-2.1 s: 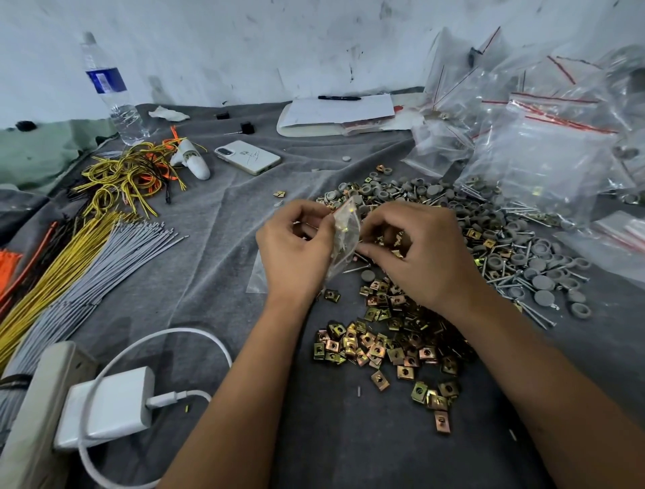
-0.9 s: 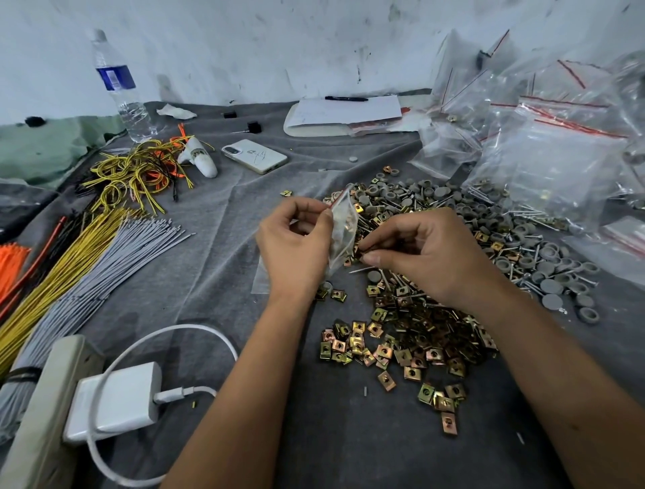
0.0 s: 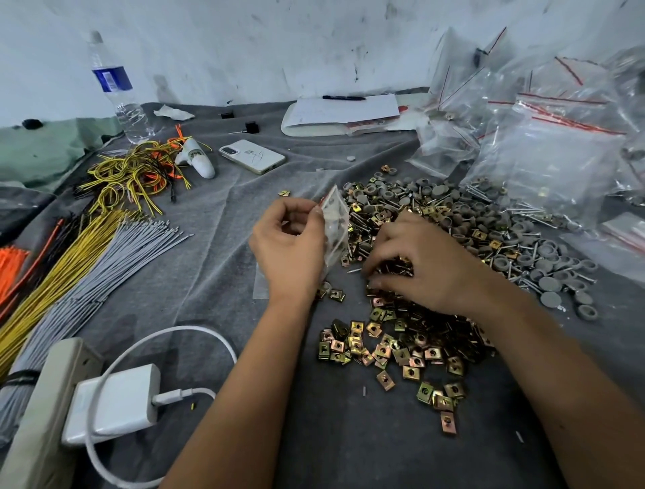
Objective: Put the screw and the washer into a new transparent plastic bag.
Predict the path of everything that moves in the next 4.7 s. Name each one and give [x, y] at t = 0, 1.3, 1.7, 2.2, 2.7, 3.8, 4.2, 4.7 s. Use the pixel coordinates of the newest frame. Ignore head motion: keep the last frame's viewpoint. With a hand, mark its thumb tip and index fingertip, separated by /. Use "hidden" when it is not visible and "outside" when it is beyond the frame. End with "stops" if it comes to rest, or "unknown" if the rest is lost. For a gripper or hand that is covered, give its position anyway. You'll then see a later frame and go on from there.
clear zip bag with red seal: [322, 242] [324, 242] [291, 254] [318, 252] [343, 244] [285, 223] [187, 192] [275, 263]
left hand: [313, 213]/[317, 210] [318, 214]/[319, 209] [363, 230]/[367, 228] [348, 223]/[351, 219] [348, 221]/[352, 217] [268, 199]/[262, 194] [162, 181]/[152, 179] [343, 228]/[345, 226]
right hand: [365, 283]/[360, 273] [356, 266]/[353, 252] [373, 244]/[368, 236] [386, 219]/[386, 211] [481, 224]/[475, 214] [358, 263]/[351, 253] [330, 292]/[326, 291] [360, 240]/[361, 230]

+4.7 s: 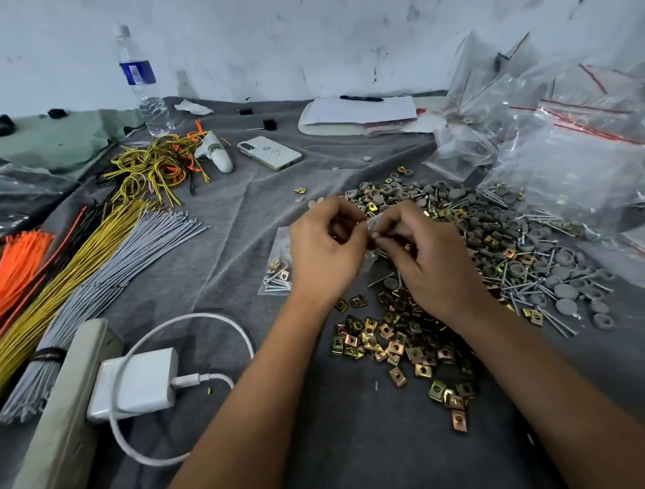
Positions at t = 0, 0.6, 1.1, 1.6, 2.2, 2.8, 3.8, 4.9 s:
clear zip bag with red seal: [292, 257] [332, 249] [316, 256] [293, 215] [258, 210] [308, 257] [318, 254] [409, 216]
left hand: [360, 226]/[363, 224] [346, 218]/[349, 213] [363, 225]/[364, 224] [281, 195]/[276, 192] [243, 184]/[238, 185] [364, 229]/[362, 228] [361, 220]/[364, 219] [325, 165]/[355, 182]
right hand: [377, 238]/[379, 228] [378, 290]/[389, 278] [385, 245]/[381, 228] [354, 272]/[341, 247] [337, 283]/[326, 278] [378, 237]/[385, 222] [378, 243]/[379, 229] [423, 215]/[419, 216]

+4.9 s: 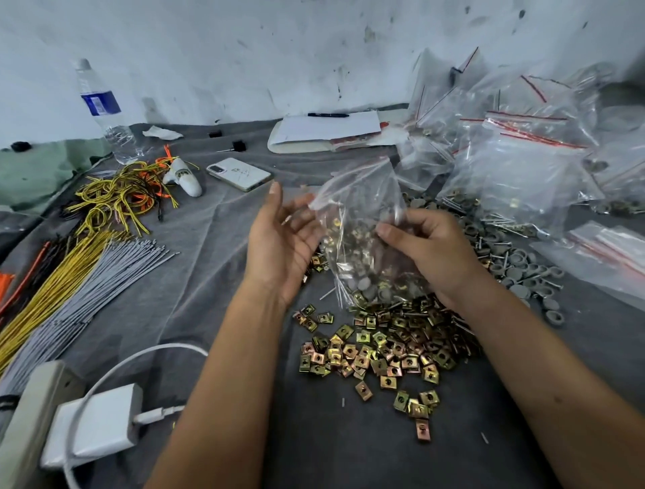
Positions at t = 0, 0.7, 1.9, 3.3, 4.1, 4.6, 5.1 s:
clear zip bag with red seal: [365, 232] [358, 227] [381, 260] [375, 265] [379, 264] [381, 270] [380, 275]
left hand: [282, 188]/[314, 201] [297, 194]/[302, 200] [370, 225]/[360, 222] [368, 231]/[357, 237] [348, 237]/[349, 234] [353, 240]/[349, 239] [359, 239]/[353, 239]
right hand: [377, 230]/[373, 232] [378, 233]/[379, 241] [383, 220]/[382, 209] [378, 225]/[382, 224] [392, 220]/[392, 215] [380, 234]/[384, 227] [375, 239]/[381, 232]

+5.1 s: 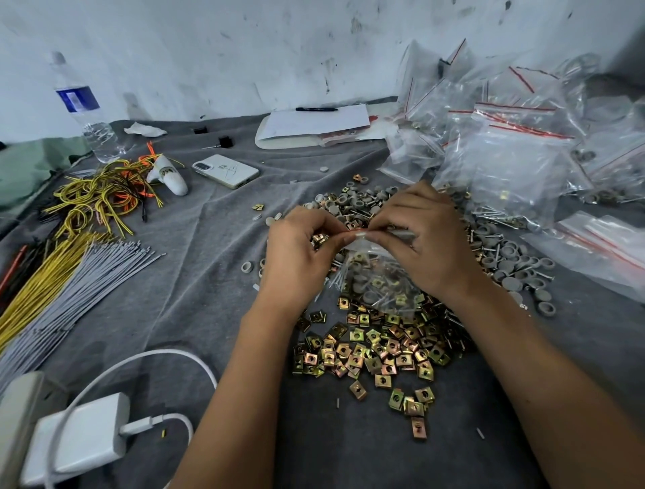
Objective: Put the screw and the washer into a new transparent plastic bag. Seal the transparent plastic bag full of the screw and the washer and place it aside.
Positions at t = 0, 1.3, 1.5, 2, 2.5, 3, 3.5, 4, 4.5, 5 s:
clear zip bag with red seal: [373, 270] [406, 216] [488, 147] [495, 168] [504, 163] [528, 170] stops
clear zip bag with red seal: hidden hidden hidden outside outside outside [304, 124] [386, 209] [380, 215] [379, 227]
left hand: [350, 235]/[345, 234] [393, 180]/[399, 189] [467, 107]/[463, 111] [557, 186]/[531, 153] [595, 165]/[570, 144] outside/[634, 188] [268, 157]/[262, 146] [359, 245]/[365, 229] [393, 244]/[392, 243] [375, 233]/[384, 245]
right hand: [367, 234]/[373, 227] [461, 165]/[456, 168] [539, 96]/[539, 118] [621, 265]/outside outside [643, 131]/outside [409, 149]/[405, 162] [375, 216]/[377, 236] [386, 224]/[395, 241] [392, 224]/[389, 241]

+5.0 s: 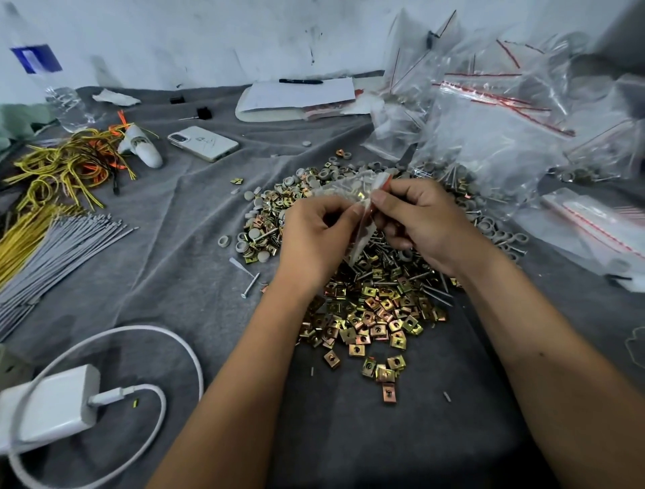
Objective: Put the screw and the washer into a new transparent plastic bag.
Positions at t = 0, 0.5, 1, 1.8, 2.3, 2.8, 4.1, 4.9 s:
clear zip bag with red seal: [358, 200] [358, 196] [356, 195] [356, 196] [357, 195] [353, 191] [356, 196] [317, 191]
left hand: [354, 206]/[363, 219] [363, 210]/[369, 221] [362, 210]/[365, 220] [360, 211]/[362, 226] [382, 220]/[362, 221] [363, 215]/[361, 232] [338, 228]/[338, 223] [316, 209]/[309, 203]
right hand: [371, 197]/[367, 214] [375, 190]/[374, 215] [372, 194]/[370, 216] [365, 197]/[368, 217] [372, 198]/[369, 214] [370, 203]/[377, 219] [379, 193]/[381, 190] [340, 209]/[346, 196]

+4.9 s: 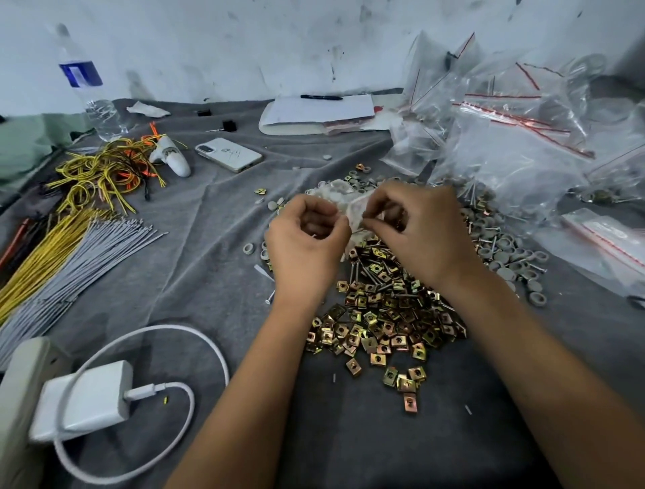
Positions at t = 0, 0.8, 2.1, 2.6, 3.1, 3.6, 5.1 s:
clear zip bag with red seal: [343, 205] [172, 129] [305, 209] [302, 214] [305, 213] [305, 218] [307, 212]
left hand: [340, 221]/[335, 216] [146, 176]/[127, 179] [288, 217]/[288, 209] [310, 228]/[309, 222] [303, 225]/[303, 220] [321, 227]/[319, 223] [324, 230]/[323, 225]
right hand: [364, 222]/[371, 210] [272, 294]/[282, 288] [330, 275]/[339, 261] [351, 249]/[348, 243] [337, 241]/[341, 239] [336, 232]/[348, 229] [351, 232]/[349, 222]

